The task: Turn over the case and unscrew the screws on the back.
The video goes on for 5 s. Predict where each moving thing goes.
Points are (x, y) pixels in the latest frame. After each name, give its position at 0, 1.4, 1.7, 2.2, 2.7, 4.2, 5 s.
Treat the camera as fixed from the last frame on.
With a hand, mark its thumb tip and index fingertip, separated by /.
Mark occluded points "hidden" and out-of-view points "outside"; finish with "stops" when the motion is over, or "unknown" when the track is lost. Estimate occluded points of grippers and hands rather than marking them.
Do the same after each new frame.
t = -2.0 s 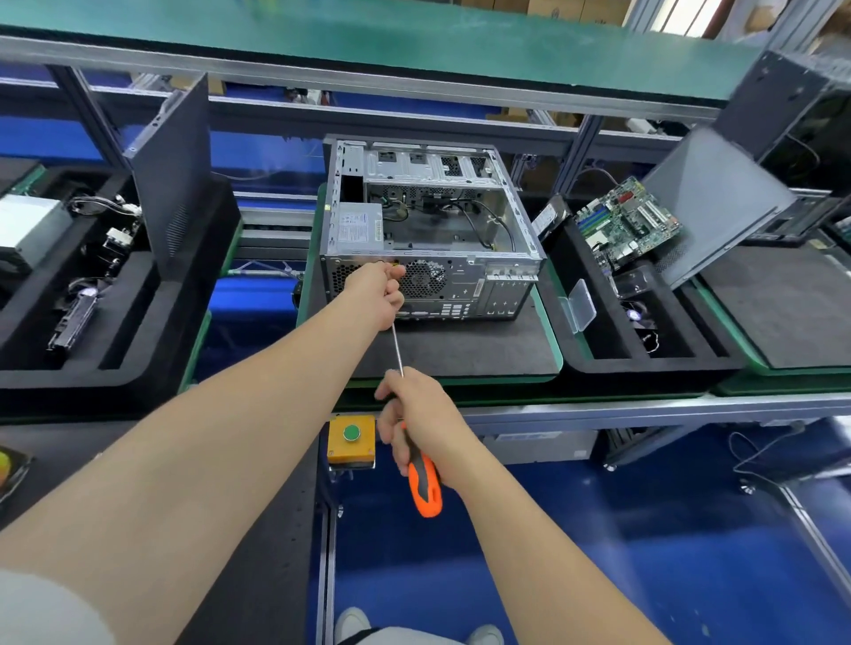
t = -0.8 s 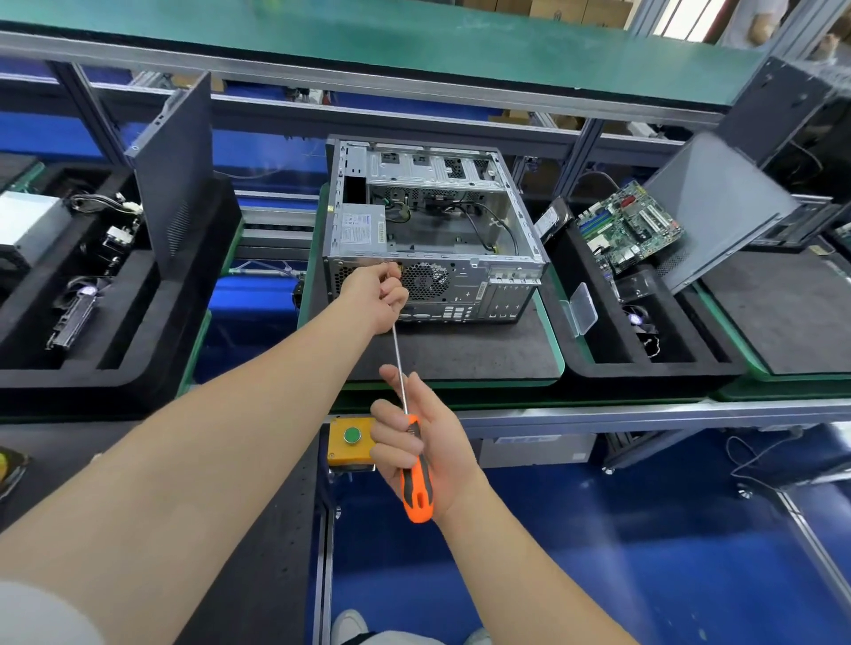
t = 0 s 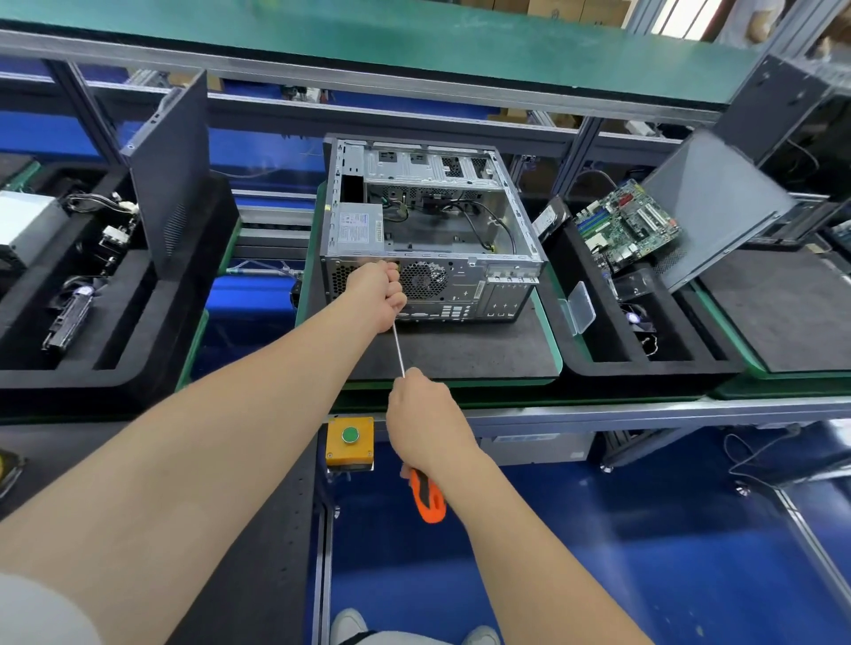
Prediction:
orange-handled screwdriver: (414, 426) (412, 423) (407, 427) (412, 428) (418, 442) (623, 348) (606, 329)
left hand: (387, 274)/(398, 269) (387, 279)/(397, 268) (386, 271)/(399, 272) (389, 279)/(395, 276) (372, 288)/(382, 286) (583, 346)/(582, 349) (593, 256)/(600, 259)
right hand: (398, 396)/(400, 399) (392, 383)/(374, 390) (405, 394)/(385, 403) (406, 391)/(405, 413) (407, 408)/(406, 433) (626, 335)/(619, 351) (613, 306)/(599, 328)

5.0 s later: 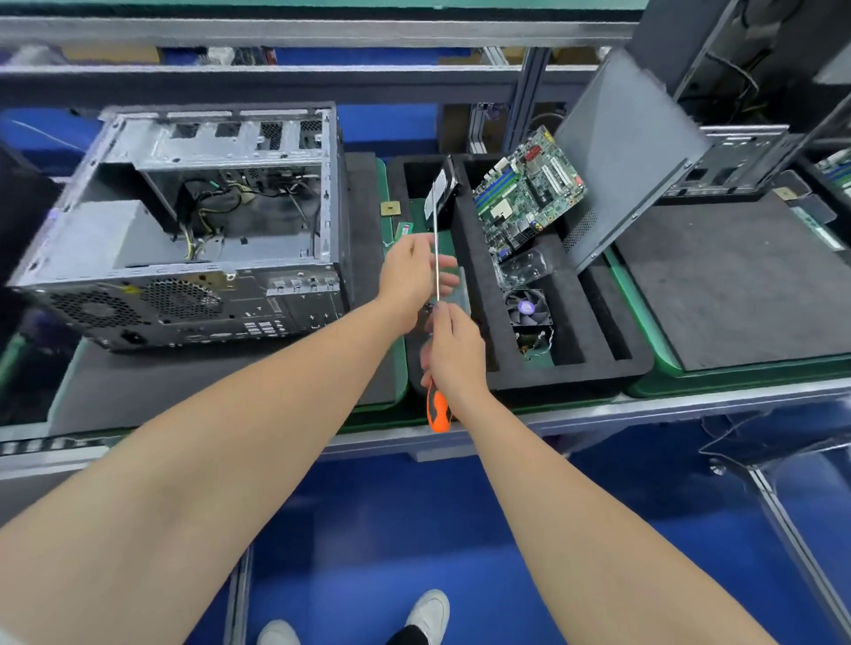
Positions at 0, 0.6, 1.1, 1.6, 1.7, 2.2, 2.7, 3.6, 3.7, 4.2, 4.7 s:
orange-handled screwdriver: (439, 339) (172, 419) (58, 499) (50, 524) (49, 527) (33, 528) outside (61, 515) (26, 524) outside (19, 528)
left hand: (421, 244)/(437, 245) (126, 240)/(147, 231) (28, 309)/(59, 298) (23, 323)/(71, 304) (18, 324)/(68, 305) (22, 315)/(60, 304) (37, 327)/(35, 318) (49, 330)/(66, 310) (42, 312)/(63, 301) (37, 313)/(52, 301) (22, 318)/(9, 282)
right hand: (445, 309)/(431, 338) (151, 376)/(137, 399) (32, 454)/(15, 470) (33, 479)/(12, 490) (31, 481)/(12, 492) (5, 483)/outside outside (51, 469)/(53, 488) (16, 482)/(3, 507) outside (8, 481)/(7, 510)

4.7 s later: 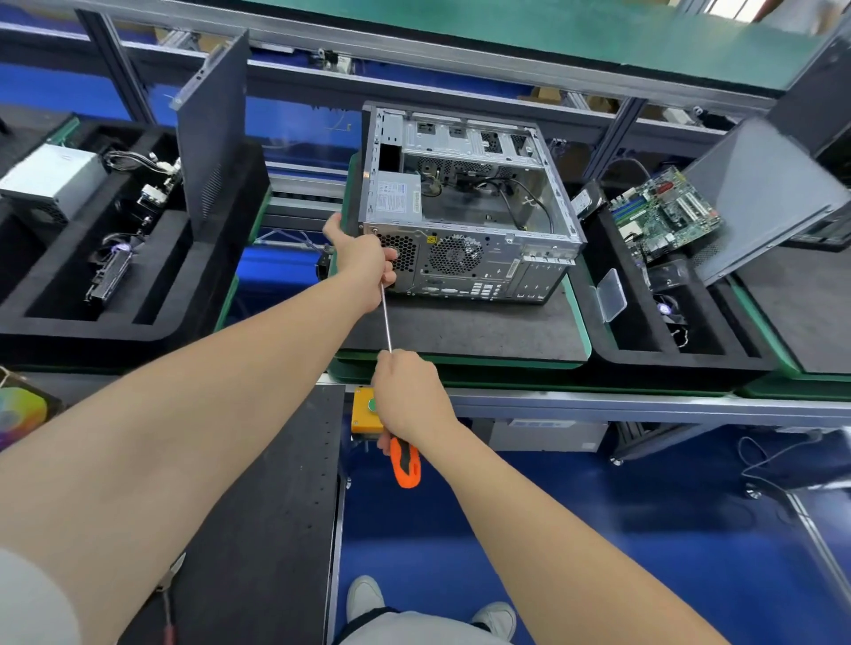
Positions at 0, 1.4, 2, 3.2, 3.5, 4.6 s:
orange-handled screwdriver: (396, 396) (399, 395) (378, 395) (391, 393) (387, 397) (410, 391)
left hand: (364, 251)/(349, 224) (373, 247)/(375, 250) (378, 249)/(388, 246) stops
right hand: (393, 361)/(385, 383) (397, 372)/(399, 374) (366, 339)/(353, 361) (371, 346)/(358, 362) (383, 377)/(373, 385) (400, 379)/(400, 370)

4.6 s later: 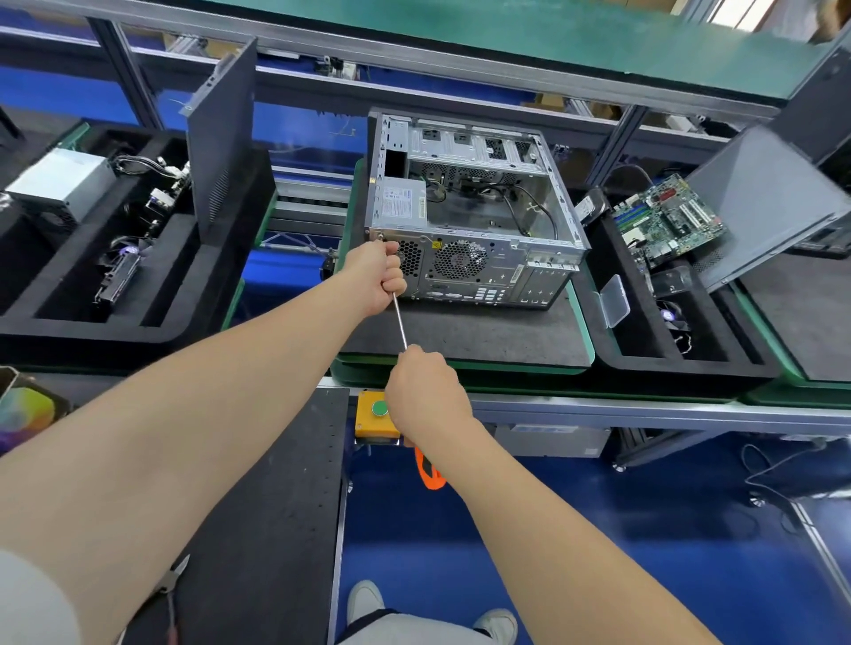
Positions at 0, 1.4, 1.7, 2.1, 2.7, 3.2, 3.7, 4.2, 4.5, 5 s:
orange-handled screwdriver: (415, 395) (405, 401) (396, 396) (392, 399) (389, 403) (403, 402) (407, 400) (419, 390) (475, 363) (621, 339)
left hand: (381, 256)/(397, 251) (385, 241)/(398, 241) (385, 244)/(391, 242) (385, 246)/(390, 243) (384, 246)/(393, 243) (383, 248)/(394, 242) (388, 251)/(394, 244) (395, 245)/(404, 246) (448, 279)/(454, 287) (601, 319)/(601, 326)
right hand: (405, 383)/(405, 374) (396, 357)/(390, 383) (391, 345)/(356, 362) (371, 363)/(362, 369) (382, 354)/(382, 382) (380, 368)/(364, 371) (398, 360)/(399, 380) (412, 375)/(411, 389) (469, 342)/(460, 358) (623, 312)/(612, 331)

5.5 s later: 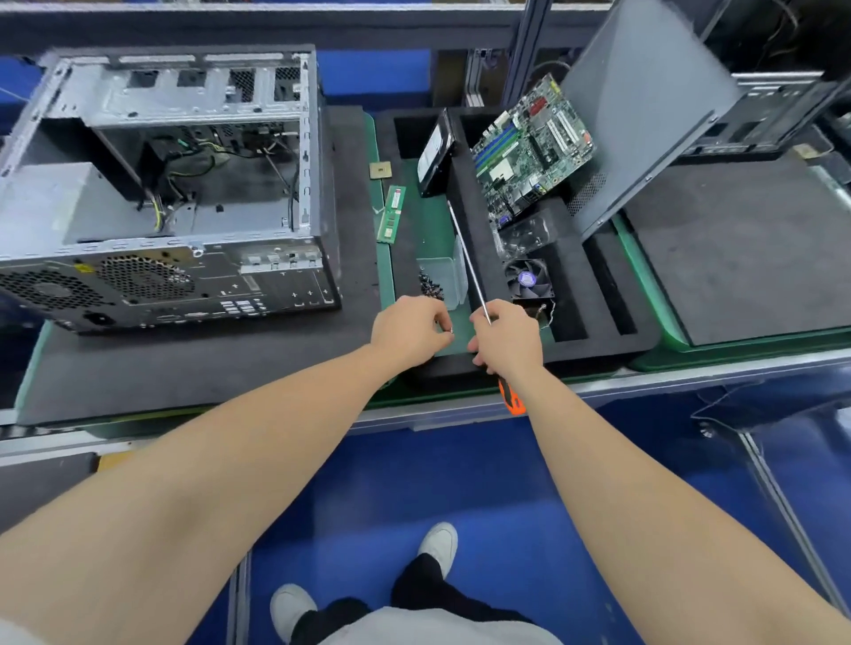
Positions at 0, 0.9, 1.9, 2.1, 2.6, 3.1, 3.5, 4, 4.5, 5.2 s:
orange-handled screwdriver: (492, 332) (391, 302) (101, 498) (116, 500) (138, 443) (119, 462) (96, 500) (148, 517) (109, 610) outside
open computer case: (170, 189) (170, 189) (170, 189) (170, 189) (167, 195) (171, 224) (165, 249) (157, 269) stops
left hand: (451, 331)/(449, 331) (366, 192)/(399, 200) (25, 341)/(48, 338) (56, 346)/(56, 332) (97, 245)/(111, 234) (99, 284)/(114, 270) (80, 320)/(95, 306) (65, 352)/(89, 322) (13, 444)/(48, 430) (33, 445)/(55, 423)
right hand: (483, 314)/(475, 320) (390, 267)/(369, 286) (79, 457)/(73, 490) (95, 462)/(92, 485) (122, 391)/(121, 423) (110, 413)/(113, 450) (86, 440)/(78, 492) (134, 465)/(126, 514) (78, 550)/(77, 607) (45, 591)/(34, 610)

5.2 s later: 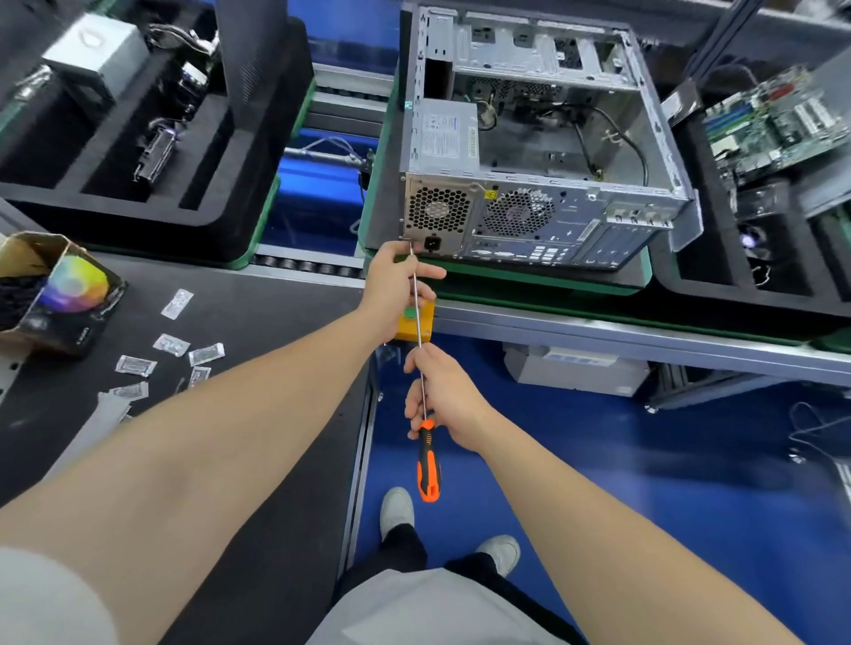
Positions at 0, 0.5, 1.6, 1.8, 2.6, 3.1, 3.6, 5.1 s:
right hand: (418, 360)/(404, 373) (417, 357)/(403, 372) (415, 361)/(400, 373) (407, 355)/(392, 368) (413, 358)/(407, 403) (413, 362)/(396, 399) (405, 363)/(396, 400) (431, 391)/(437, 416)

